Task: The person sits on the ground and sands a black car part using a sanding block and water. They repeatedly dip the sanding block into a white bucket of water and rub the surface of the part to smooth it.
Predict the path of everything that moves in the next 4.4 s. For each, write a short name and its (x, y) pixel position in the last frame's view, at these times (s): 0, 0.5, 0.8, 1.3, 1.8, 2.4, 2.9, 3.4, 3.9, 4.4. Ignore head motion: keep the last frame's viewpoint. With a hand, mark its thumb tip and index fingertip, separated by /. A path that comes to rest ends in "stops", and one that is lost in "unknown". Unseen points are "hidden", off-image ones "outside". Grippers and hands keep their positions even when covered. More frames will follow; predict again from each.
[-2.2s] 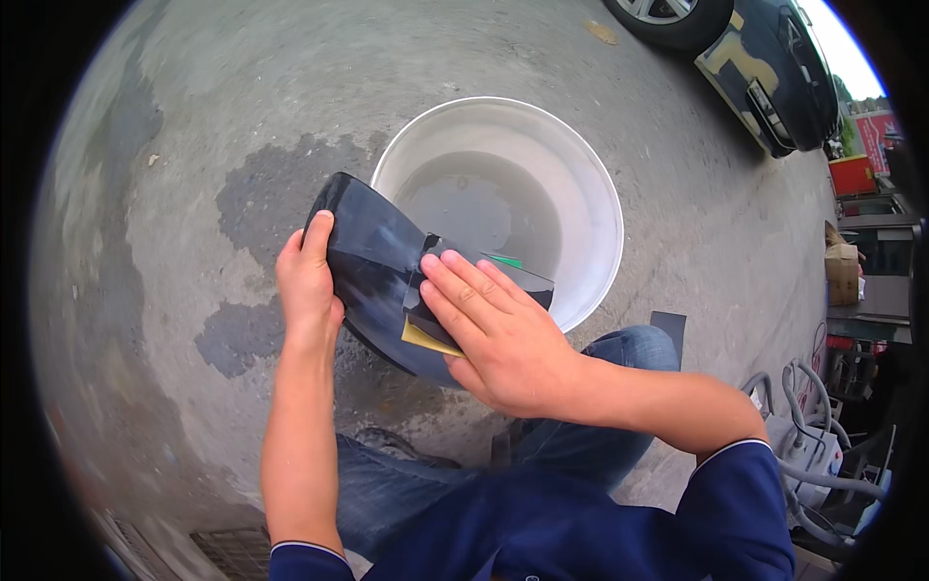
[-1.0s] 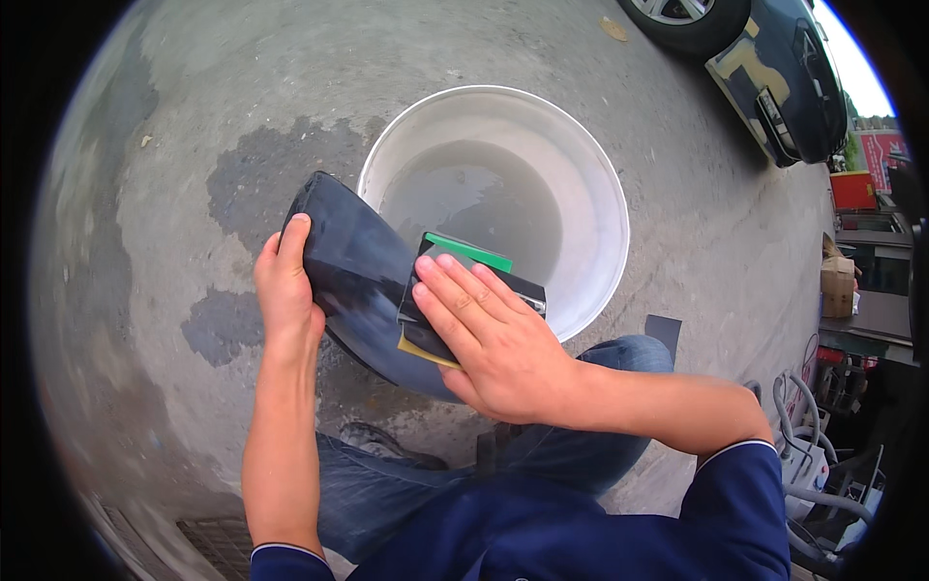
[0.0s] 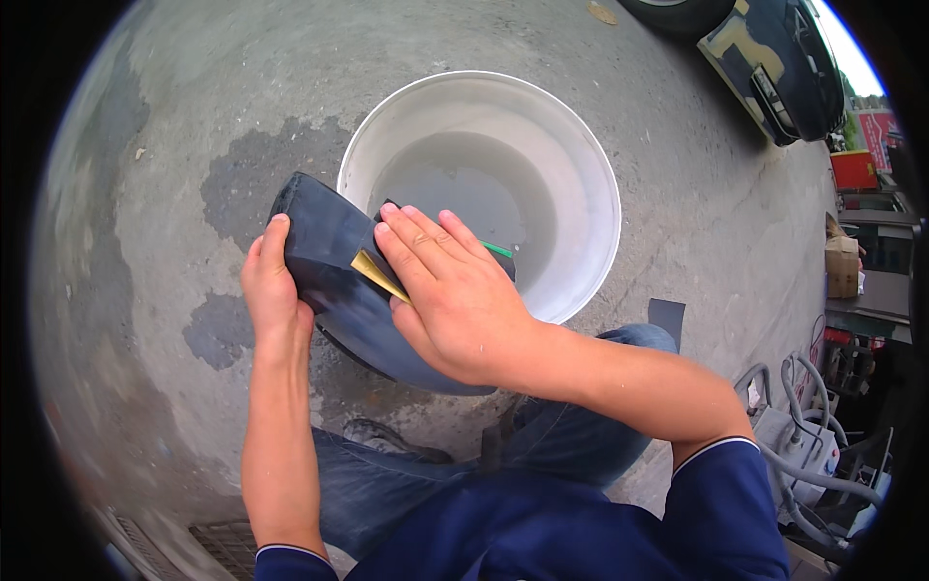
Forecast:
black car mirror cover: (363, 293) (374, 292) (376, 292) (368, 293) (371, 291) (375, 295) (396, 286) (409, 279) (417, 276) (407, 290)
black sandpaper sheet with yellow backing: (421, 261) (476, 302) (487, 306) (455, 277) (447, 271) (454, 285) (464, 199) (510, 160) (409, 218) (433, 232)
left hand: (282, 212)/(294, 220) (284, 220)/(296, 222) (282, 216)/(295, 219) (283, 212)/(294, 222) (285, 211)/(297, 219) (289, 215)/(299, 222) (300, 205)/(312, 214) (302, 208)/(322, 209) (319, 200)/(343, 195) (305, 214)/(322, 204)
right hand: (406, 307)/(384, 225) (463, 355)/(446, 281) (474, 364)/(454, 297) (427, 333)/(415, 260) (426, 315)/(414, 247) (442, 327)/(427, 264) (474, 185)/(467, 170) (517, 149)/(496, 144) (464, 222)/(420, 196) (446, 281)/(418, 202)

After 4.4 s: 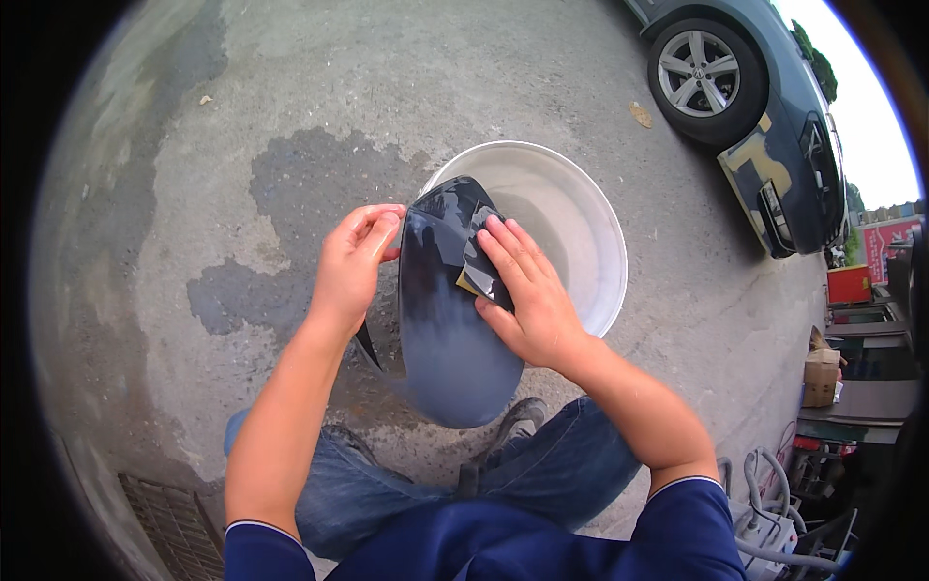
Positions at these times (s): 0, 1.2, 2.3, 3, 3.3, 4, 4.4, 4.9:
black car mirror cover: (450, 302) (432, 316) (361, 298) (391, 363) (399, 371) (398, 376) (404, 365) (409, 364)
black sandpaper sheet with yellow backing: (485, 261) (462, 207) (425, 235) (460, 318) (459, 306) (446, 299) (450, 264) (456, 289)
left hand: (386, 212)/(396, 210) (428, 313)/(395, 300) (362, 338)/(316, 314) (404, 349)/(388, 310) (415, 347)/(391, 316) (417, 339)/(392, 315) (425, 332)/(393, 306) (425, 332)/(393, 306)
right hand: (482, 304)/(482, 234) (460, 240)/(455, 182) (410, 316)/(386, 216) (449, 381)/(429, 303) (450, 358)/(444, 286) (425, 344)/(425, 285) (433, 304)/(444, 246) (439, 332)/(443, 271)

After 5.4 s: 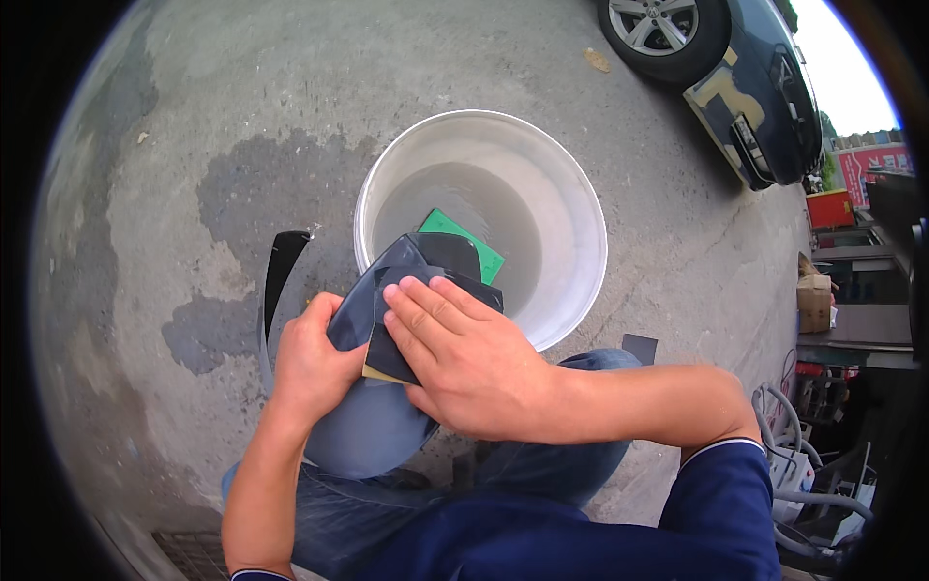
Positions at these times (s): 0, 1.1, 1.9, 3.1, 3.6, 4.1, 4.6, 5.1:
black car mirror cover: (377, 366) (385, 365) (404, 331) (320, 254) (474, 212) (474, 285) (477, 319) (451, 371)
black sandpaper sheet with yellow backing: (424, 328) (416, 295) (531, 219) (444, 347) (594, 207) (575, 221) (539, 172) (495, 226)
left hand: (391, 339)/(352, 317) (389, 333)/(356, 309) (398, 301)/(376, 288) (206, 241)/(231, 219) (373, 317)/(377, 309) (401, 304)/(380, 289) (396, 341)/(389, 352) (398, 352)/(378, 358)
right hand: (414, 385)/(393, 316) (406, 352)/(399, 281) (528, 195)/(517, 191) (463, 297)/(431, 294) (606, 139)/(590, 154) (556, 174)/(553, 184) (522, 153)/(507, 152) (483, 210)/(477, 208)

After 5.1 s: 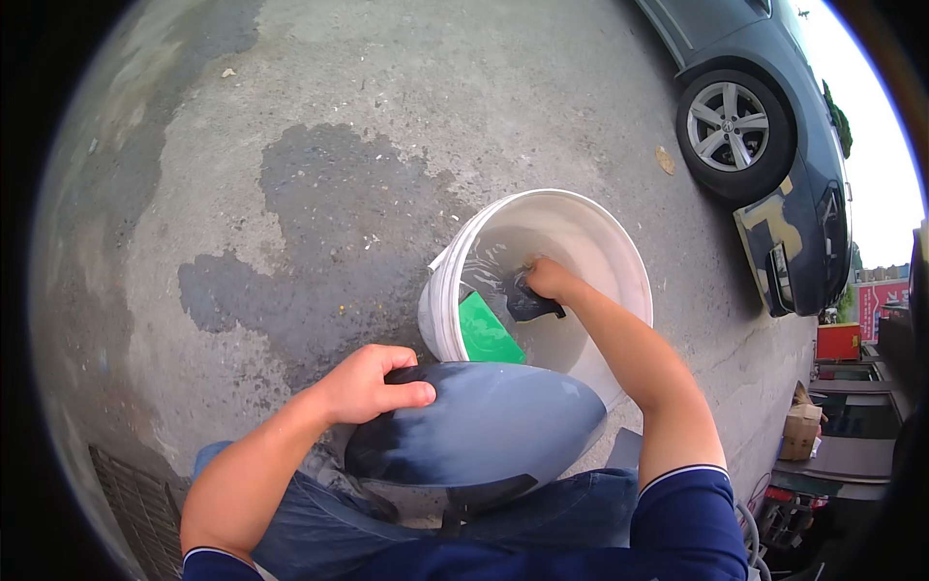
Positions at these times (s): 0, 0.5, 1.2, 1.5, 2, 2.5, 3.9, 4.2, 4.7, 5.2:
black car mirror cover: (476, 424) (517, 393) (508, 368) (507, 369) (508, 369) (519, 359) (518, 362) (519, 360) (503, 357) (536, 339)
black sandpaper sheet with yellow backing: (531, 295) (627, 254) (549, 295) (550, 297) (532, 295) (498, 335) (490, 344) (486, 333) (529, 333) (490, 381)
left hand: (432, 394)/(406, 392) (449, 367)/(440, 393) (422, 326)/(430, 358) (419, 327)/(420, 362) (411, 326)/(411, 361) (412, 320)/(416, 356) (386, 298)/(438, 349) (389, 299)/(453, 345) (389, 275)/(455, 336) (410, 291)/(464, 326)
right hand: (525, 277)/(519, 273) (637, 212)/(621, 201) (494, 357)/(508, 277) (503, 328)/(521, 265) (498, 324)/(513, 260) (462, 379)/(465, 306) (458, 394)/(442, 354) (469, 375)/(457, 335) (495, 387)/(482, 317) (466, 429)/(449, 357)

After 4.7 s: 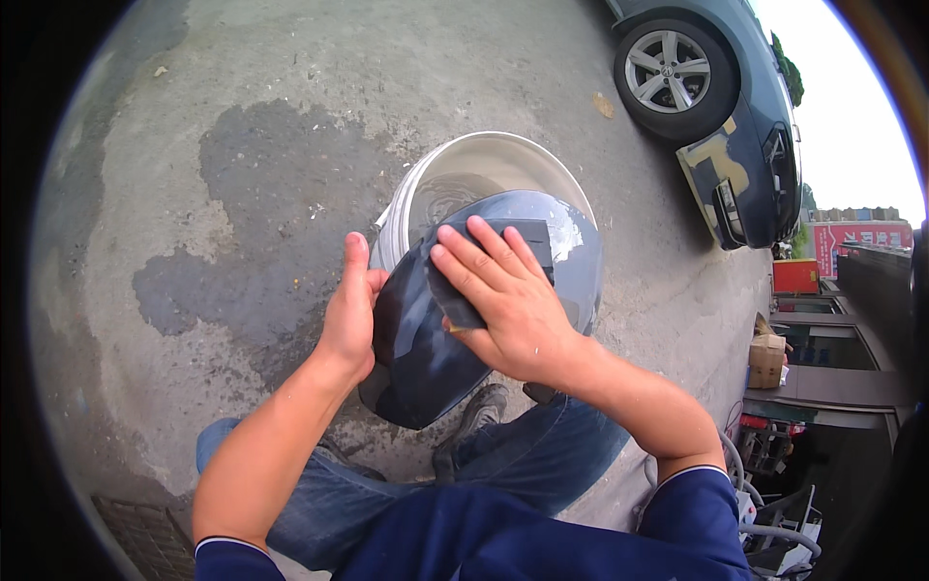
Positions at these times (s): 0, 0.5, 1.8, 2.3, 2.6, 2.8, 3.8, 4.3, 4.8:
black car mirror cover: (464, 298) (494, 277) (493, 280) (475, 287) (483, 273) (477, 289) (488, 272) (489, 269) (477, 284)
black sandpaper sheet with yellow backing: (488, 270) (456, 322) (471, 302) (515, 270) (441, 376) (532, 253) (465, 320) (456, 325) (530, 249)
left hand: (345, 232)/(416, 284) (367, 245)/(423, 274) (374, 275)/(401, 288) (378, 266)/(404, 288) (372, 266)/(395, 283) (372, 263)/(394, 281) (361, 266)/(388, 274) (372, 269)/(397, 284) (378, 268)/(403, 288)
right hand: (461, 327)/(440, 259) (439, 374)/(413, 303) (433, 355)/(440, 271) (472, 339)/(474, 261) (430, 431)/(412, 357) (463, 311)/(497, 233) (426, 375)/(431, 297) (446, 379)/(431, 315) (481, 304)/(482, 246)

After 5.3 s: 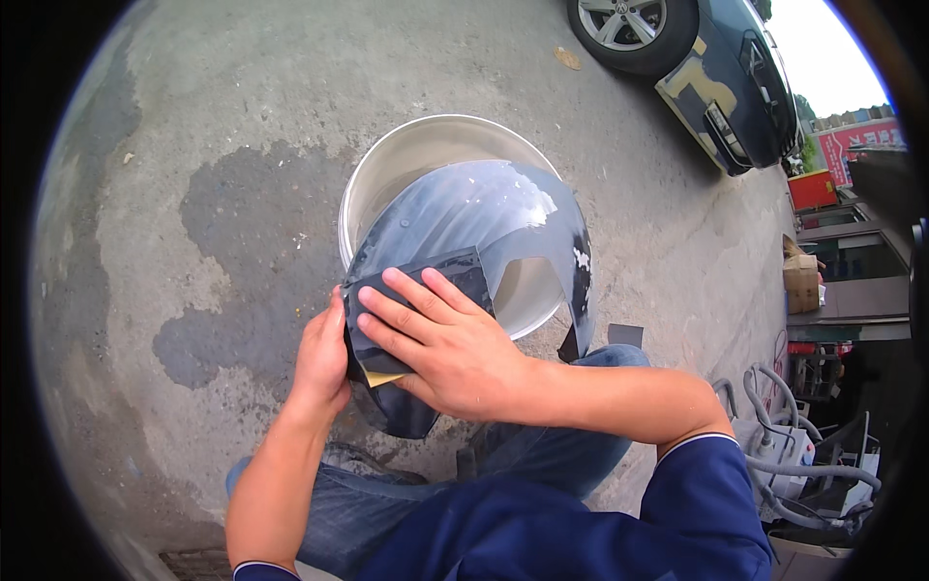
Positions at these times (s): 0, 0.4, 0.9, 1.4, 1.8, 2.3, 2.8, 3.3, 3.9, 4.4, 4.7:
black car mirror cover: (457, 259) (451, 275) (458, 274) (461, 264) (460, 271) (428, 352) (372, 372) (384, 318) (388, 270) (411, 250) (416, 242)
black sandpaper sheet with yellow backing: (418, 312) (456, 231) (437, 280) (425, 371) (451, 286) (532, 227) (460, 226) (528, 156) (451, 202) (381, 336) (392, 323)
left hand: (336, 281)/(373, 288) (346, 288)/(379, 295) (347, 289)/(384, 297) (350, 291)/(385, 295) (345, 289)/(380, 291) (350, 306)/(349, 338) (289, 323)/(266, 360) (281, 275)/(308, 298) (301, 241)/(337, 264) (321, 244)/(346, 271) (321, 236)/(354, 260)
right hand: (401, 345)/(378, 291) (423, 276)/(416, 223) (417, 320)/(400, 259) (418, 428)/(376, 370) (419, 338)/(408, 264) (578, 212)/(529, 219) (460, 222)/(455, 215) (519, 146)/(497, 134) (507, 225)/(450, 180) (404, 387)/(347, 346) (401, 359)/(351, 318)

